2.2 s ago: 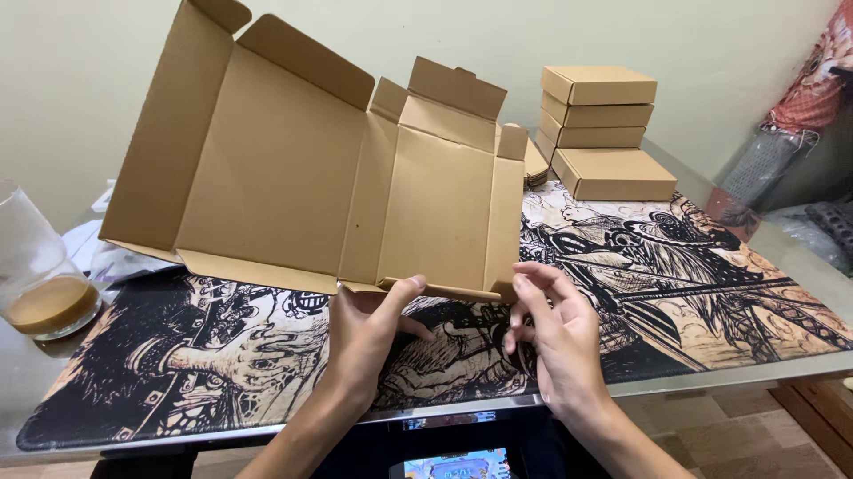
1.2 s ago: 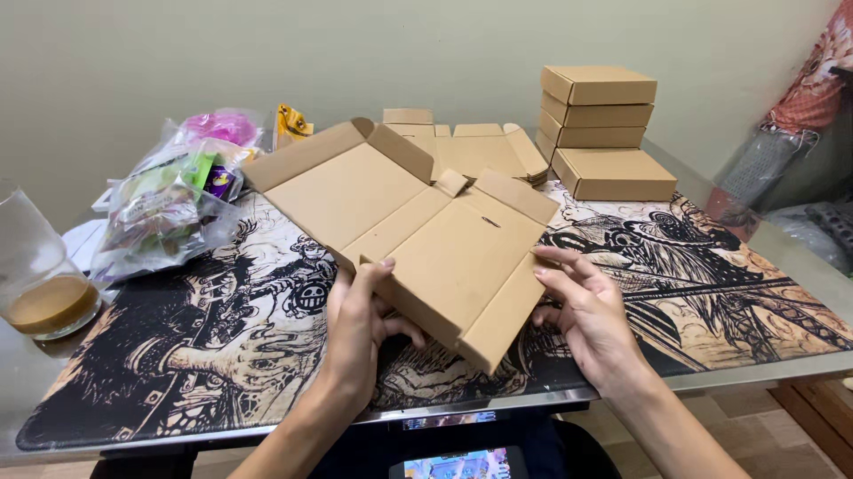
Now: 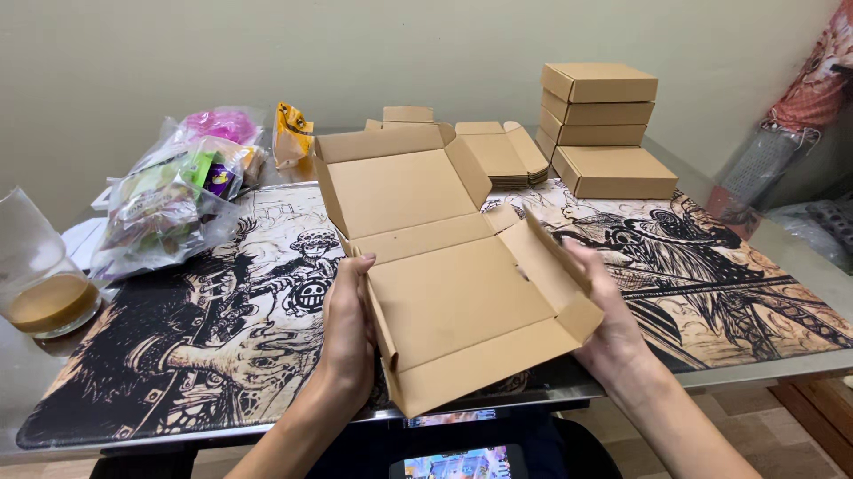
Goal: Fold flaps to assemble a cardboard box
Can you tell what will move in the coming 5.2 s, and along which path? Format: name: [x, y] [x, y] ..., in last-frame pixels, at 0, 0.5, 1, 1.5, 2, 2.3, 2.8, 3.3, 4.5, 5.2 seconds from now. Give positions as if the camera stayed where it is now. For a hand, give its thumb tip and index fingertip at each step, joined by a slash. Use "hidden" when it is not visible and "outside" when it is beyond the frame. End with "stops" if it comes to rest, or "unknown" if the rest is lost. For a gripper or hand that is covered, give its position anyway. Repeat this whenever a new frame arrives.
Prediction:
unfolded brown cardboard box: [429, 253] [429, 250] [426, 247] [437, 248] [440, 245] [442, 241] [447, 243] [459, 264] [466, 271] [473, 283]
left hand: [365, 257]/[364, 287] [358, 249]/[387, 238] [369, 244]/[389, 258] [403, 255]/[406, 253] [390, 255]/[368, 231] [388, 255]/[360, 223] [383, 258]/[371, 227] [391, 268]/[397, 246] [398, 288]/[389, 263] [425, 293]/[397, 268]
right hand: [570, 242]/[534, 242] [538, 264]/[523, 236] [523, 283]/[526, 240] [521, 290]/[519, 241] [532, 288]/[528, 234] [532, 286]/[533, 232] [524, 268]/[526, 232] [545, 257]/[539, 240] [536, 261]/[539, 245] [532, 255]/[528, 249]

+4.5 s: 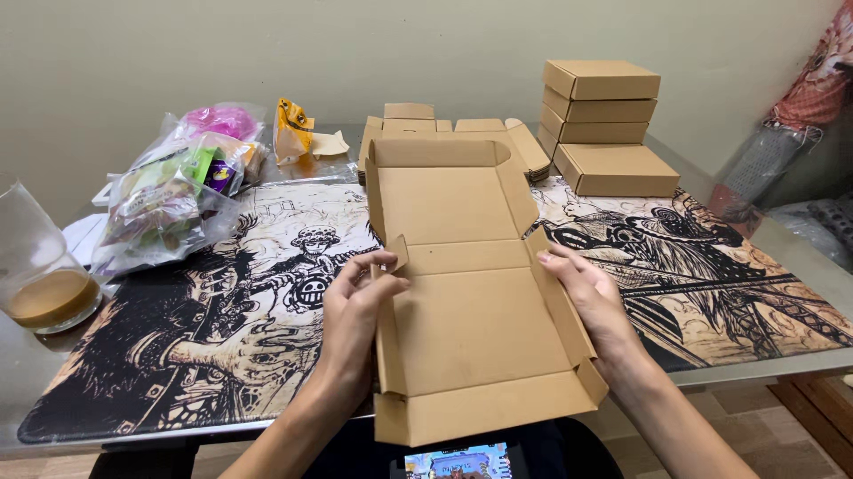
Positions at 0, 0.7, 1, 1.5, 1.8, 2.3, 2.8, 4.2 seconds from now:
unfolded brown cardboard box: [467, 269] [473, 280] [475, 284] [480, 284] [480, 294] [473, 302] [474, 313] [492, 361]
left hand: [398, 286]/[389, 260] [425, 290]/[398, 265] [403, 276]/[388, 263] [397, 270]/[408, 264] [397, 271]/[399, 251] [384, 274]/[408, 275] [402, 258]/[408, 256] [393, 274]/[394, 234]
right hand: [537, 259]/[539, 243] [533, 253]/[528, 247] [544, 255]/[538, 265] [547, 247]/[555, 268] [556, 249]/[558, 249] [546, 259]/[561, 241] [540, 252]/[537, 234] [553, 264]/[554, 222]

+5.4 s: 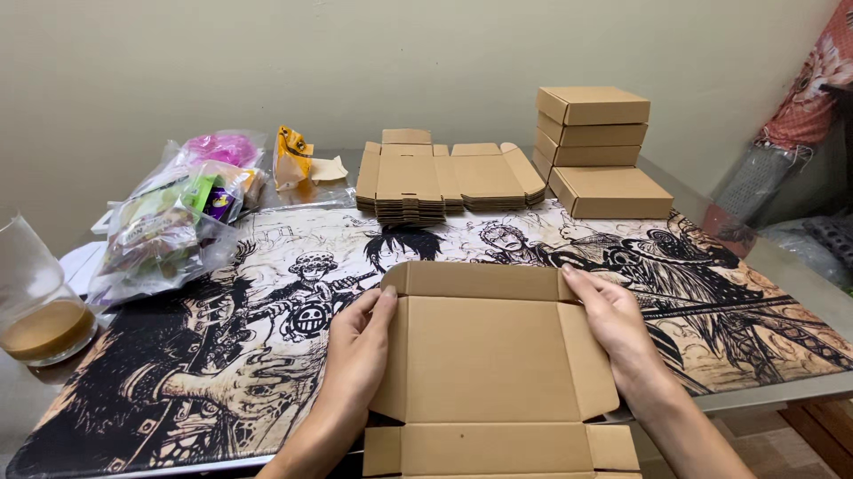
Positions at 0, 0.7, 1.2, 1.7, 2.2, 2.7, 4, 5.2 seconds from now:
unfolded brown cardboard box: [496, 432] [491, 328] [490, 332] [491, 332] [492, 333] [461, 321] [482, 324] [477, 324]
left hand: [392, 289]/[415, 299] [414, 234]/[415, 232] [422, 248]/[418, 255] [417, 237]/[418, 247] [419, 245]/[427, 241] [392, 226]/[399, 221] [412, 248]/[404, 256] [404, 270]/[408, 244]
right hand: [564, 270]/[553, 271] [530, 226]/[524, 218] [519, 238]/[521, 240] [514, 232]/[520, 233] [529, 238]/[527, 231] [514, 241]/[512, 226] [503, 245]/[500, 231] [515, 267]/[504, 247]

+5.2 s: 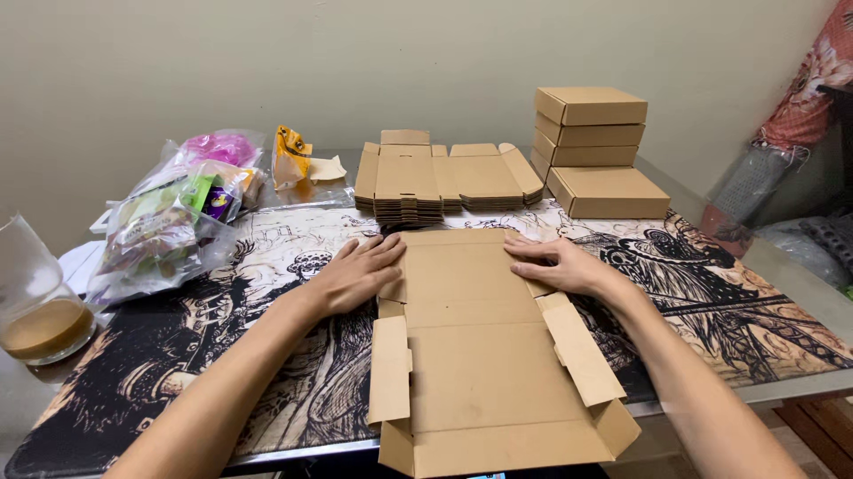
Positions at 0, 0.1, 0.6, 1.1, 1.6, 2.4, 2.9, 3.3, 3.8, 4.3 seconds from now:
left hand: [401, 269]/[406, 243] [410, 279]/[408, 243] [413, 284]/[419, 269] [419, 272]/[414, 269] [421, 298]/[425, 288] [419, 277]/[423, 291] [438, 336]/[415, 276] [386, 337]/[403, 328] [366, 362]/[402, 319] [392, 343]/[401, 302]
right hand: [512, 266]/[501, 246] [513, 270]/[502, 248] [525, 285]/[512, 262] [529, 288]/[517, 259] [526, 304]/[524, 273] [532, 305]/[510, 271] [574, 315]/[562, 321] [566, 343]/[547, 315] [555, 338]/[537, 308] [536, 322]/[526, 294]

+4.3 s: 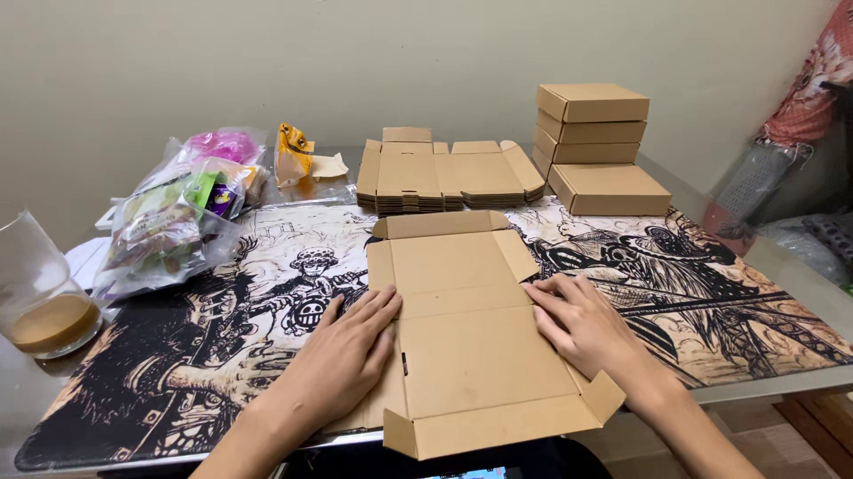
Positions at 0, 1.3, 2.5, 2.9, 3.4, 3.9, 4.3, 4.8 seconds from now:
left hand: [393, 333]/[402, 294] [393, 335]/[403, 297] [394, 335]/[403, 298] [395, 335]/[403, 298] [397, 335]/[402, 299] [408, 327]/[397, 315] [407, 342]/[399, 322] [389, 378]/[391, 353]
right hand: [536, 314]/[525, 287] [539, 316]/[526, 292] [539, 315]/[526, 293] [539, 315]/[528, 293] [540, 314]/[530, 300] [540, 314]/[533, 302] [559, 310]/[571, 329] [572, 329]/[562, 316]

